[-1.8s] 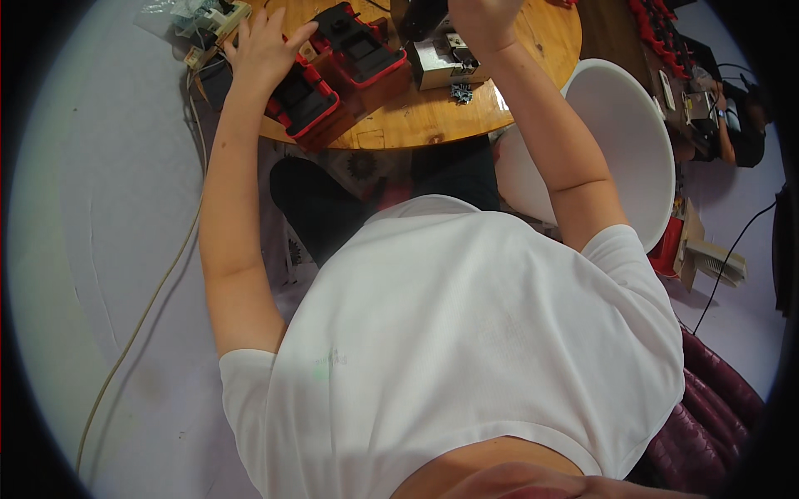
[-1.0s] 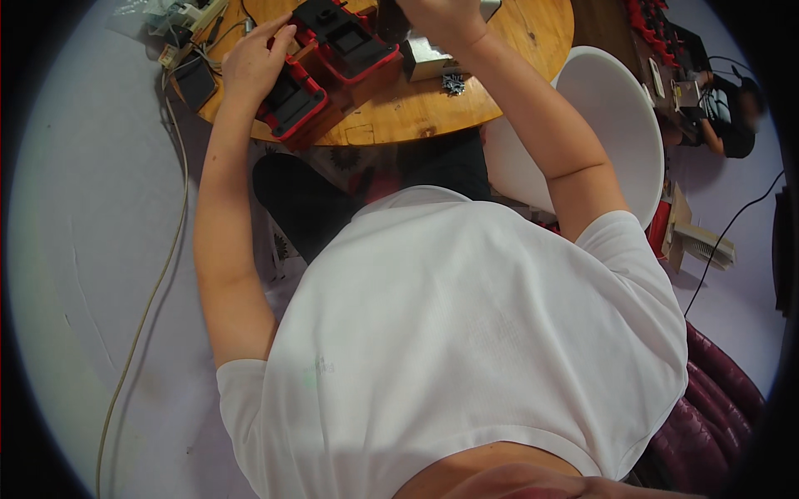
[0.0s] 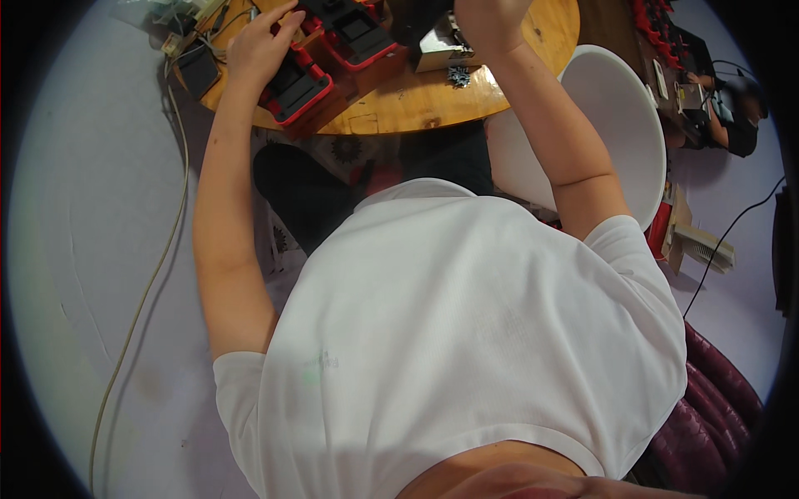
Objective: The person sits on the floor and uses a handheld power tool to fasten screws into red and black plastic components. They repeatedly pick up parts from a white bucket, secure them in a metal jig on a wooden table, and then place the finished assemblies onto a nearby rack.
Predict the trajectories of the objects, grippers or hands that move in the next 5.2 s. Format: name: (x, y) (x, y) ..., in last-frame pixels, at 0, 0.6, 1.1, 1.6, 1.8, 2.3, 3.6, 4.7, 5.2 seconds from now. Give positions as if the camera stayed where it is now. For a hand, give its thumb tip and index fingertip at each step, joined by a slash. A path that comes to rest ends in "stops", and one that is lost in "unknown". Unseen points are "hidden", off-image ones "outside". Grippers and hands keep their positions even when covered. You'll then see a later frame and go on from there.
black electric screwdriver: (422, 17) (347, 24) (433, 13) (491, 15) (481, 21) (328, 34) (478, 19) (420, 21) (259, 69)
left hand: (297, 18)/(291, 6) (299, 18)/(288, 7) (292, 26)/(276, 21) (298, 17)/(292, 6) (294, 18)/(288, 7) (293, 22)/(288, 13) (298, 16)/(290, 5) (301, 15)/(294, 4) (308, 15)/(293, 14)

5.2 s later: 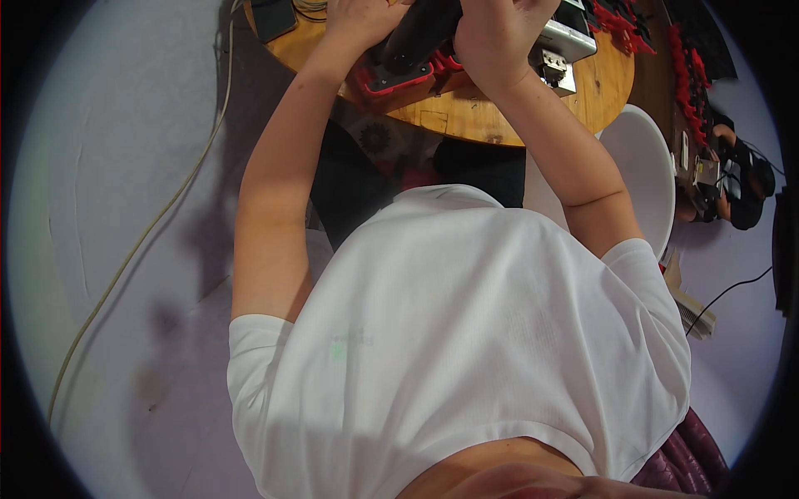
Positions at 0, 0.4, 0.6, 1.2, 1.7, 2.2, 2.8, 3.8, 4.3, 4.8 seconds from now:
black electric screwdriver: (422, 27) (401, 28) (400, 26) (398, 35) (382, 42) (407, 33) (601, 71) outside outside outside
left hand: outside outside (366, 33)/(366, 20) (382, 92)/(373, 85) (365, 19)/outside (369, 21)/outside (415, 19)/outside (416, 16)/outside (424, 17)/outside (426, 18)/outside
right hand: outside outside outside outside (338, 1)/outside outside (627, 31)/(646, 37) outside outside outside

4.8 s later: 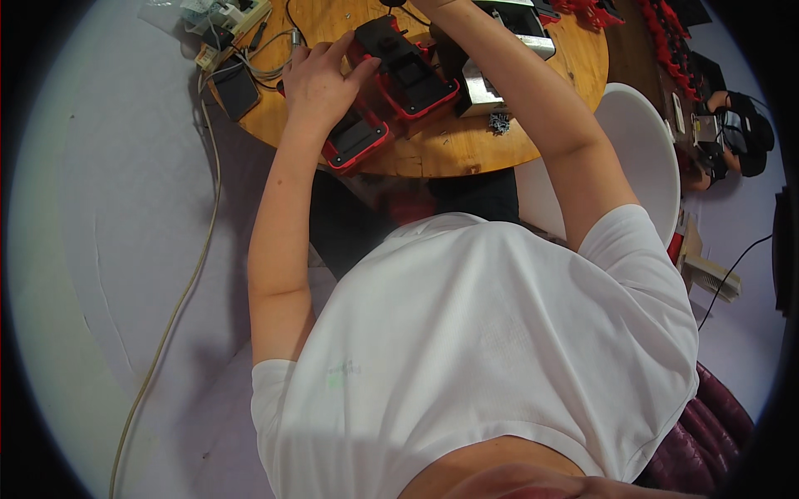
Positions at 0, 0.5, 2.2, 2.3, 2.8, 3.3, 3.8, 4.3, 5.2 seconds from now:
black electric screwdriver: (393, 2) (521, 56) (549, 74) (535, 70) (360, 2) outside outside (346, 10) (546, 68)
left hand: (376, 64)/(350, 34) (369, 64)/(338, 39) (337, 65)/(308, 48) (337, 65)/(309, 49) (347, 66)/(316, 50) (349, 66)/(314, 46) (349, 67)/(317, 49) (346, 68)/(315, 51) (334, 64)/(309, 46)
right hand: outside outside (545, 31)/(572, 18) (538, 6)/outside outside outside outside outside (539, 30)/(564, 28)

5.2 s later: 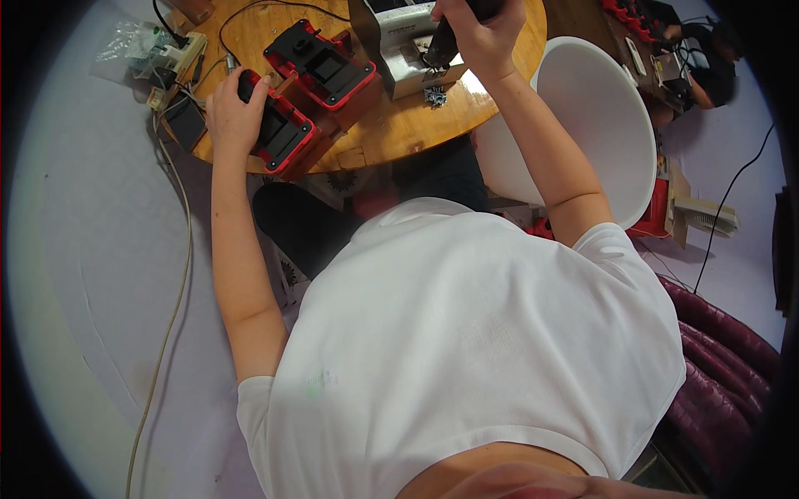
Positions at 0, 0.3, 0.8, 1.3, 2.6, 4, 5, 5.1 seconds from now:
black electric screwdriver: (454, 25) (447, 24) (432, 24) (217, 54) (459, 27) (169, 62) outside outside
left hand: (265, 79)/(241, 68) (266, 79)/(242, 68) (264, 89)/(217, 75) (283, 87)/(236, 79) (270, 87)/(235, 82) (279, 101)/(244, 95) (329, 51)/(291, 41) (326, 47)/(288, 39)

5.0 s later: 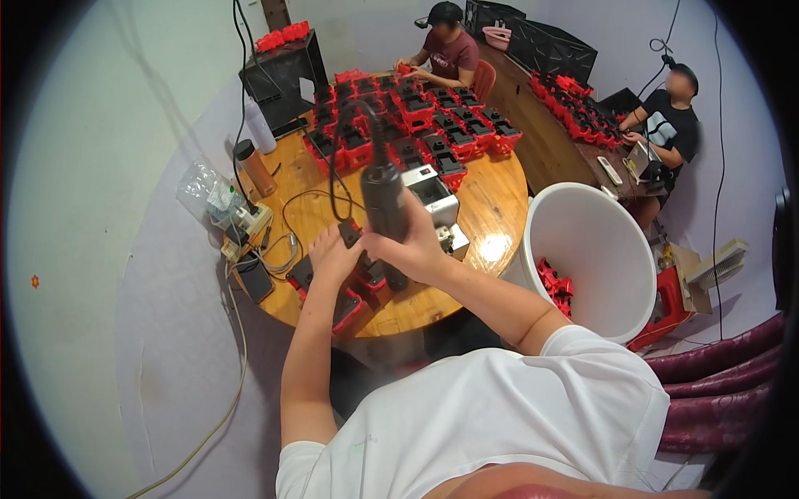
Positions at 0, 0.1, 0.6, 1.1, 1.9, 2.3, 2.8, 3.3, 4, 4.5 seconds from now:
black electric screwdriver: (386, 218) (403, 214) (419, 214) (438, 208) (380, 264) (384, 259) (374, 259) (364, 244) (381, 276) (380, 265)
red and black plastic assembly: (327, 297) (327, 297) (327, 297) (327, 297) (348, 303) (336, 280) (273, 239) (591, 269) hidden hidden
red and black plastic assembly: (367, 262) (367, 262) (366, 254) (356, 237) (358, 332) (331, 290) (235, 229) (605, 263) hidden hidden
red and black plastic assembly: (413, 102) (413, 102) (413, 102) (413, 102) (413, 102) (413, 102) (413, 102) (413, 102) (401, 109) (390, 110)
left hand: (367, 241)/(338, 230) (365, 238)/(337, 228) (359, 231)/(338, 230) (333, 201)/(314, 200) (363, 280)/(346, 298) (336, 258)/(342, 275) (220, 204)/(222, 182) (579, 214)/(570, 207) (406, 126)/(402, 106) (398, 116)/(392, 94)
right hand: (360, 238)/(367, 202) (377, 229)/(385, 195) (396, 224)/(399, 194) (413, 216)/(417, 194) (363, 275)/(365, 255) (360, 253)/(362, 252) (351, 253)/(353, 254) (358, 264)/(358, 259) (354, 274)/(352, 254) (362, 268)/(362, 257)

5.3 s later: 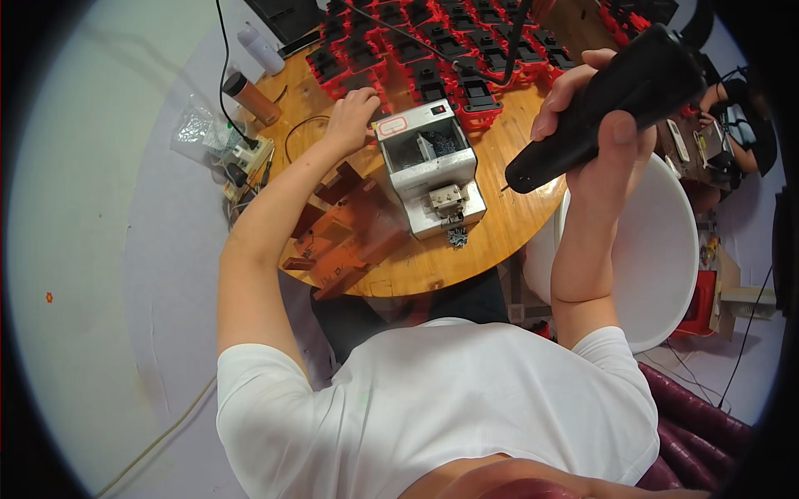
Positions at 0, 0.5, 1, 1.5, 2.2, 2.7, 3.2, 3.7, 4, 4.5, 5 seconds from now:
black electric screwdriver: (602, 112) (587, 106) (584, 105) (569, 113) (550, 135) (508, 183) (503, 220) (515, 206) (483, 194) (449, 206) (454, 215)
red and black plastic assembly: (362, 115) (361, 114) (360, 113) (359, 112) (341, 102) (259, 240) (276, 268) (267, 286) stops
red and black plastic assembly: (429, 87) (429, 76) (423, 82) (394, 93) (379, 94) (322, 211) (339, 217) (348, 216) stops
left hand: (375, 125)/(374, 104) (423, 103)/(419, 91) (421, 111)/(424, 98) (377, 123)/(383, 95) (383, 126)/(387, 103) (369, 232)/(345, 200) (374, 223)/(347, 203) (360, 255)/(335, 211) (380, 256)/(352, 212) (336, 225)/(307, 196) (385, 199)/(358, 159)
right hand: (604, 111)/(588, 51) (581, 93)/(572, 59) (578, 88)/(570, 61) (556, 100)/(550, 71) (530, 125)/(536, 87) (489, 180)/(488, 117) (484, 201)/(485, 167) (493, 190)/(498, 169) (451, 187)/(461, 155) (417, 199)/(430, 163) (424, 217)/(435, 179)

